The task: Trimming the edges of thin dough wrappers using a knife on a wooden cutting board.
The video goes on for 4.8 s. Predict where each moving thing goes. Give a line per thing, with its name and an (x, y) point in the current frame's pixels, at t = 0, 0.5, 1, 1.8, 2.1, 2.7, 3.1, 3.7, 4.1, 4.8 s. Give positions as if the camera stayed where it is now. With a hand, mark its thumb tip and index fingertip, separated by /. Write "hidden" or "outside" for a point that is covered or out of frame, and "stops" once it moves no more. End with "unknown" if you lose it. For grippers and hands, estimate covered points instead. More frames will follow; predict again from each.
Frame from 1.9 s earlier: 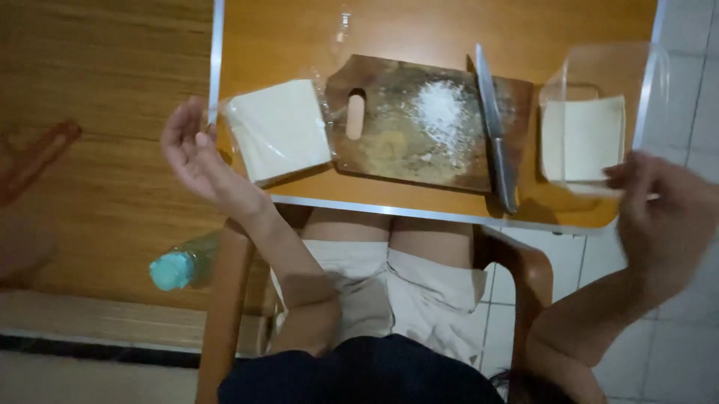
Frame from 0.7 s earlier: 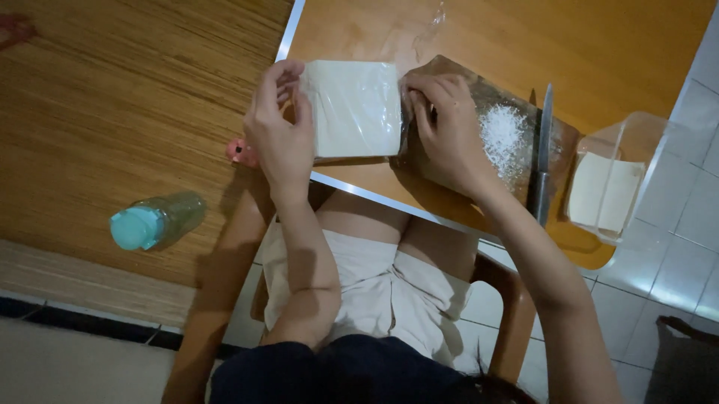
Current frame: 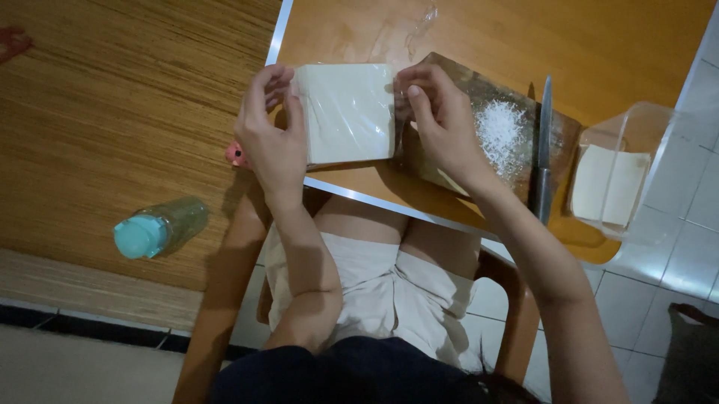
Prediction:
single square dough wrapper: hidden hidden hidden hidden hidden (364, 121) (364, 121) (372, 120) (376, 113) (392, 109)
left hand: (289, 89)/(285, 69) (286, 99)/(282, 80) (294, 106)/(291, 85) (292, 109)/(292, 88) (291, 104)/(290, 88) (298, 103)/(249, 67) (305, 97)/(300, 77) (299, 96)/(303, 81) stops
right hand: (411, 88)/(398, 80) (413, 95)/(402, 81) (425, 94)/(417, 89) (429, 92)/(433, 85) (419, 104)/(428, 87) (403, 85)/(423, 81) (399, 84)/(421, 80) (411, 86)/(438, 85) (413, 77)/(437, 74) (427, 84)/(430, 89)

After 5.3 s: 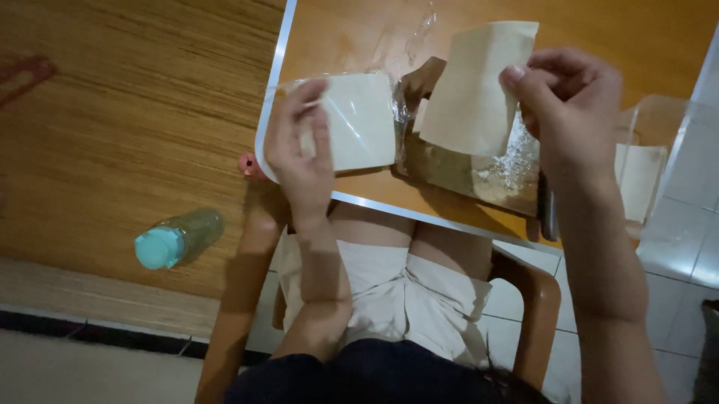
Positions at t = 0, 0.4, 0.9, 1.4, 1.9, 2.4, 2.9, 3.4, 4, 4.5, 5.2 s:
single square dough wrapper: (476, 90) (412, 110) (404, 106) (398, 112) (408, 109) (420, 114) (411, 106) (393, 103) (394, 104) (438, 100) (598, 109)
thin stack of dough wrappers: (474, 92) (411, 115) (400, 108) (394, 113) (404, 111) (416, 115) (405, 109) (382, 104) (377, 112) (377, 115) (350, 122)
left hand: (317, 107)/(321, 86) (328, 106)/(388, 76) (349, 112)/(381, 84) (353, 109)/(394, 85) (375, 110)/(405, 94) (392, 111)/(422, 112) (379, 125)/(401, 106) (368, 126)/(384, 142) (363, 123)/(390, 117) (347, 127)/(359, 113) (307, 112)/(320, 91)
right hand: (508, 69)/(517, 75) (451, 91)/(457, 97) (461, 84)/(454, 75) (441, 96)/(431, 88) (394, 137)/(430, 84) (390, 156)/(430, 81) (386, 136)/(460, 61) (385, 137)/(409, 96) (416, 123)/(416, 112) (469, 86)/(477, 89) (643, 91)/(684, 96)

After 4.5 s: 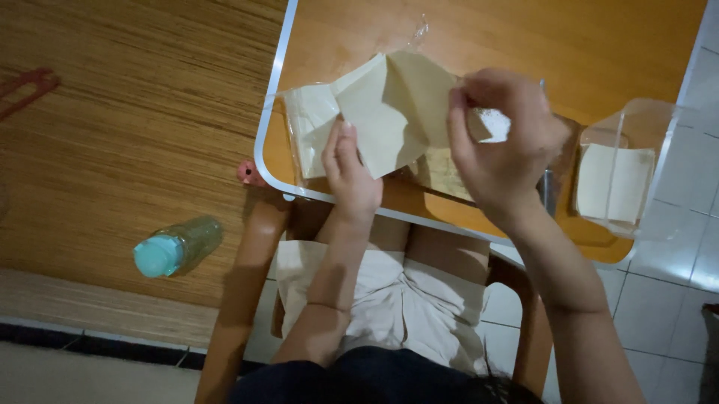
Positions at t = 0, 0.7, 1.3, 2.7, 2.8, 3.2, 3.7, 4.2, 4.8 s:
black-handled kitchen knife: (547, 185) (547, 185) (547, 185) (551, 155) (559, 160) (486, 186) (484, 187) (506, 169) (505, 162)
single square dough wrapper: (433, 99) (587, 107) (629, 164) (483, 151) (473, 150) (477, 159) (477, 162) (478, 162) (485, 163)
thin stack of dough wrappers: (374, 117) (348, 123) (415, 140) stops
left hand: (344, 129)/(356, 115) (306, 114)/(318, 94) (438, 149)/(433, 110) (463, 134)/(480, 99) (452, 131)/(474, 113) (441, 143)/(476, 132) (449, 148)/(481, 141) (454, 150)/(489, 143) (464, 143)/(502, 137)
right hand: (462, 85)/(469, 87) (630, 89)/(668, 92) (662, 157)/(672, 160) (546, 206)/(560, 189) (551, 210)/(562, 192) (493, 220)/(498, 207) (489, 221)/(497, 209) (512, 206)/(513, 196) (509, 207)/(513, 196)

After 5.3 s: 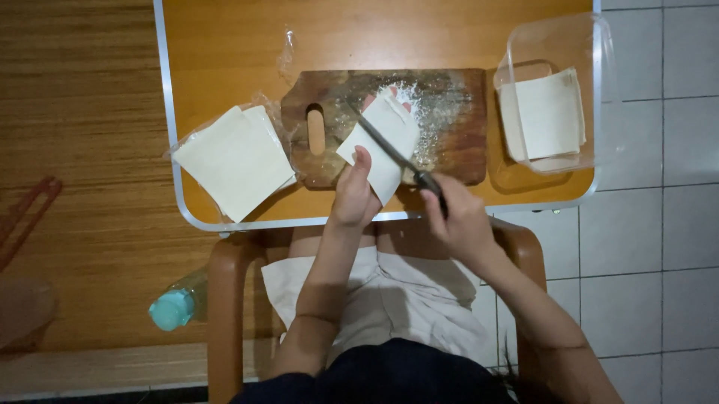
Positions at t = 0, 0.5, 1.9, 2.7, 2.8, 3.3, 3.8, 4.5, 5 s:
black-handled kitchen knife: (398, 156) (412, 139) (399, 148) (389, 156) (386, 161) (398, 145) (413, 128) (408, 144) (413, 124)
left hand: (355, 138)/(394, 119) (356, 139)/(393, 122) (338, 139)/(378, 117) (338, 132)/(378, 110) (338, 134)/(377, 110) (341, 126)/(387, 105) (352, 134)/(398, 118) (352, 127)/(400, 109) (355, 141)/(398, 127)
right hand: (420, 195)/(425, 178) (427, 179)/(435, 166) (422, 186)/(427, 178) (411, 194)/(416, 181) (409, 198)/(417, 185) (414, 185)/(423, 168) (431, 168)/(439, 159) (421, 178)/(426, 165) (434, 168)/(441, 159)

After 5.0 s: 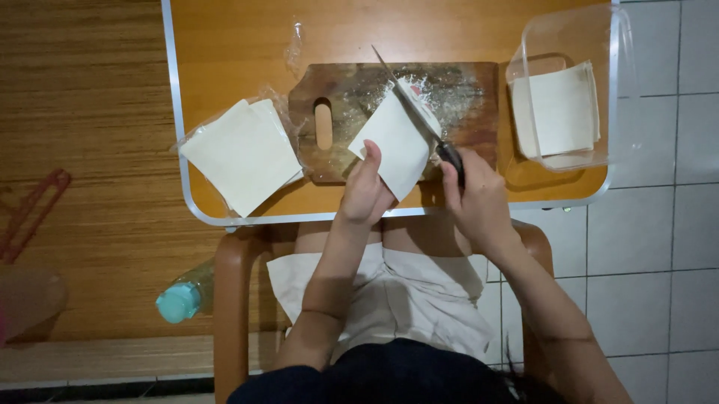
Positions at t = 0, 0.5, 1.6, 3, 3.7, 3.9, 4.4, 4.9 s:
black-handled kitchen knife: (422, 119) (420, 135) (415, 128) (421, 139) (433, 111) (451, 132) (397, 153) (408, 137)
single square dough wrapper: (394, 139) (391, 140) (388, 139) (395, 147) (397, 146) (388, 142) (379, 137) (377, 135)
left hand: (363, 136)/(407, 121) (361, 139)/(402, 127) (352, 137)/(397, 117) (364, 146)/(409, 132) (366, 146)/(410, 131) (344, 133)/(396, 112) (343, 128)/(389, 100) (333, 137)/(378, 105)
right hand: (443, 164)/(449, 155) (435, 173)/(444, 163) (435, 173)/(443, 170) (431, 175)/(440, 174) (452, 158)/(459, 159) (459, 166)/(462, 166) (421, 192)/(428, 185) (434, 177)/(438, 173)

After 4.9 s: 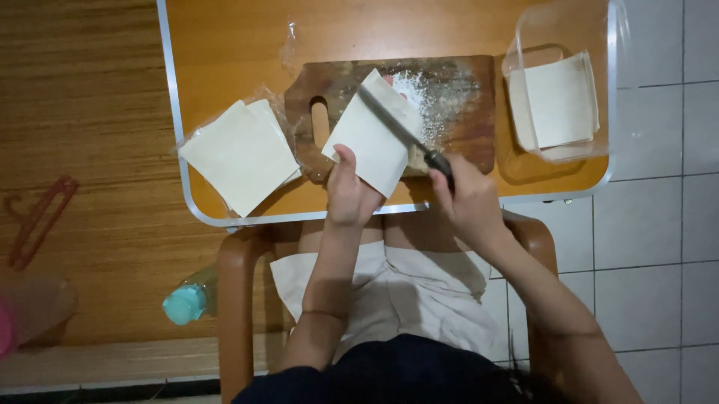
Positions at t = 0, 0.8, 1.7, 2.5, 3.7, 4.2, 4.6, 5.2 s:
black-handled kitchen knife: (404, 134) (455, 76) (414, 146) (388, 146) (397, 130) (411, 115) (422, 128) (394, 150)
single square dough wrapper: (373, 132) (377, 129) (387, 136) (376, 134) (387, 142) (391, 142) (379, 138) (387, 143)
left hand: (329, 135)/(373, 102) (313, 133)/(363, 96) (356, 146)/(383, 126) (349, 143)/(381, 122) (367, 150)/(387, 118) (368, 160)/(396, 141) (354, 129)/(387, 105) (347, 129)/(390, 105)
right hand: (432, 172)/(436, 169) (425, 149)/(442, 144) (439, 167)/(440, 171) (412, 179)/(423, 170) (422, 171)/(430, 169) (433, 157)/(440, 160) (444, 169)/(446, 173) (423, 184)/(432, 183)

